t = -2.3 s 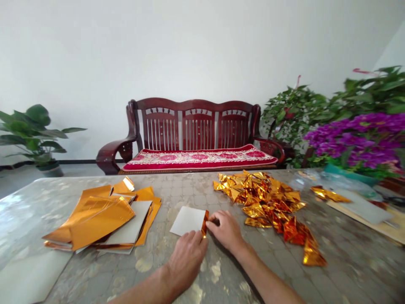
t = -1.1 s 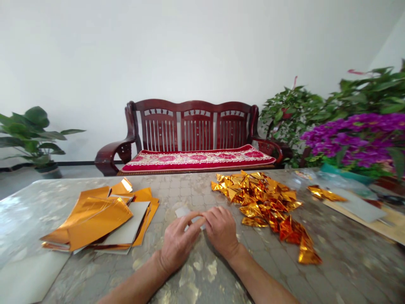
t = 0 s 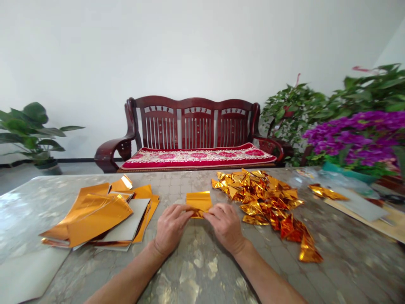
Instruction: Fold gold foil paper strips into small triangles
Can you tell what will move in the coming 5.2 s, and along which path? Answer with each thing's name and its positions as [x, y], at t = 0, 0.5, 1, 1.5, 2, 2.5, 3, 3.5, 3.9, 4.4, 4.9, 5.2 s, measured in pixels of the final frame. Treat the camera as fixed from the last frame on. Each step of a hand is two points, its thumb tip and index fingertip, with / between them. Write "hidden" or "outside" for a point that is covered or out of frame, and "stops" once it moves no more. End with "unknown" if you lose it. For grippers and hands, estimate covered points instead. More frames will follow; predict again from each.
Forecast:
left hand: [190, 216]/[194, 213] [195, 222]/[193, 225] [190, 217]/[188, 226] [189, 216]/[185, 222] [191, 215]/[185, 219] [191, 215]/[186, 217] [198, 226]/[202, 226] [205, 238]/[203, 220] [204, 236]/[202, 218] [198, 243]/[193, 221] [196, 236]/[192, 221] [190, 225]/[191, 225]
right hand: [208, 216]/[202, 214] [210, 219]/[205, 222] [207, 216]/[207, 221] [207, 215]/[208, 219] [207, 215]/[208, 217] [207, 214]/[208, 216] [207, 214]/[210, 215] [204, 223]/[197, 218] [201, 231]/[198, 215] [202, 235]/[201, 214] [206, 224]/[206, 209] [209, 218]/[207, 213]

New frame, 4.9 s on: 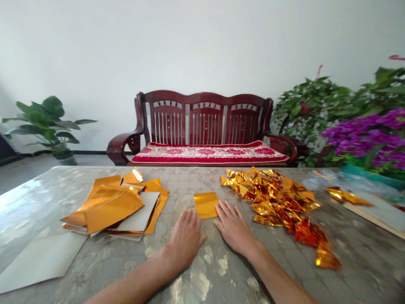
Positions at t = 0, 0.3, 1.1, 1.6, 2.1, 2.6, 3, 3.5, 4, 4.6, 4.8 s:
left hand: [205, 232]/[201, 217] [199, 221]/[200, 221] [199, 206]/[199, 212] [206, 218]/[215, 221] [205, 213]/[208, 209] [205, 215]/[202, 221] [202, 214]/[203, 218] [199, 212]/[201, 213] [199, 213]/[201, 211] [200, 213]/[202, 212] [206, 220]/[209, 221]
right hand: [215, 221]/[215, 206] [218, 216]/[216, 210] [221, 208]/[219, 202] [217, 214]/[210, 207] [220, 211]/[214, 206] [215, 218]/[216, 220] [216, 213]/[217, 217] [216, 212]/[216, 216] [216, 213]/[217, 215] [216, 214]/[218, 213] [217, 213]/[218, 209]

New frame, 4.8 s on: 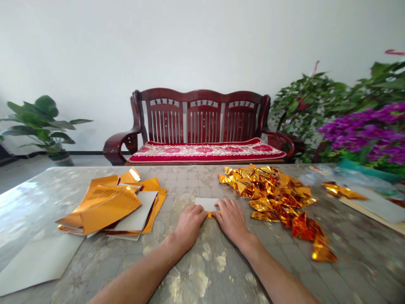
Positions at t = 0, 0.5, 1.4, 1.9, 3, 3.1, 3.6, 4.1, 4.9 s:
small gold foil paper with white backing: [208, 207] [207, 207] [206, 213] [205, 221] [206, 221] [206, 221] [208, 219] [208, 216] [205, 211]
left hand: [204, 218]/[208, 219] [200, 227]/[205, 221] [195, 211]/[200, 204] [197, 210]/[203, 204] [198, 219]/[200, 221] [198, 219]/[201, 221] [207, 229]/[208, 224] [210, 235]/[205, 225] [198, 214]/[197, 220]
right hand: [215, 210]/[216, 206] [215, 217]/[212, 221] [208, 232]/[202, 238] [212, 218]/[202, 215] [217, 213]/[207, 208] [217, 213]/[209, 211] [216, 214]/[212, 216] [215, 219]/[213, 218] [214, 205]/[215, 211]

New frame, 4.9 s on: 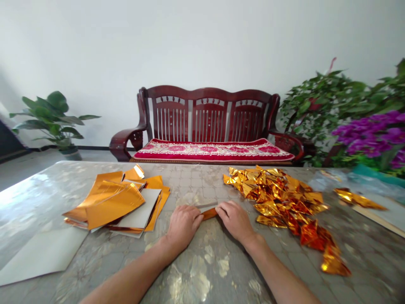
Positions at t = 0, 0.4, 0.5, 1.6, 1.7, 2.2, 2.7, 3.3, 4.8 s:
left hand: [202, 215]/[200, 220] [198, 213]/[194, 217] [198, 214]/[194, 217] [195, 212]/[192, 216] [195, 212]/[192, 216] [194, 214]/[191, 209] [202, 219]/[205, 219] [205, 232]/[207, 219] [199, 219]/[204, 221]
right hand: [218, 207]/[219, 213] [219, 208]/[218, 212] [219, 209]/[218, 212] [217, 208]/[218, 209] [217, 208]/[218, 209] [217, 208]/[217, 209] [217, 207]/[217, 208] [216, 206]/[217, 207] [208, 216]/[209, 219]

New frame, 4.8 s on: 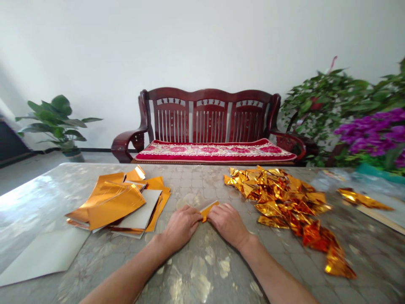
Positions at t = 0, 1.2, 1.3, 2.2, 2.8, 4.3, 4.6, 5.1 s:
left hand: [200, 220]/[204, 222] [193, 212]/[201, 214] [194, 213]/[201, 214] [196, 213]/[199, 217] [194, 215]/[198, 218] [200, 212]/[197, 217] stops
right hand: [209, 217]/[210, 219] [209, 211]/[208, 213] [209, 210]/[208, 212] [205, 212]/[207, 214] [206, 212]/[207, 214] [209, 207]/[210, 213] stops

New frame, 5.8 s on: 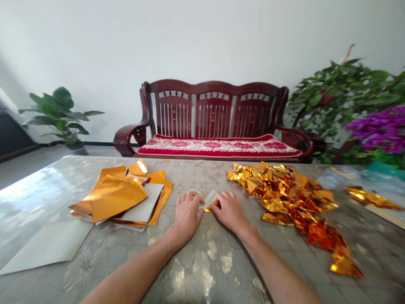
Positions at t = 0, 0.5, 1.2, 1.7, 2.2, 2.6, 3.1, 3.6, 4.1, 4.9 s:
small gold foil paper with white backing: [208, 203] [210, 203] [215, 208] [213, 209] [212, 207] [213, 207] [216, 214] [217, 220] [217, 222] [217, 223]
left hand: [201, 208]/[203, 203] [206, 217]/[208, 218] [216, 227]/[213, 228] [218, 226]/[218, 225] [220, 226]/[219, 228] [218, 225]/[218, 224] [217, 226]/[218, 214] stops
right hand: [212, 205]/[217, 206] [215, 204]/[217, 206] [222, 200]/[222, 201] [218, 201]/[220, 201] [215, 202]/[217, 204] [215, 200]/[217, 205] [218, 203]/[215, 204] [216, 204]/[214, 206] stops

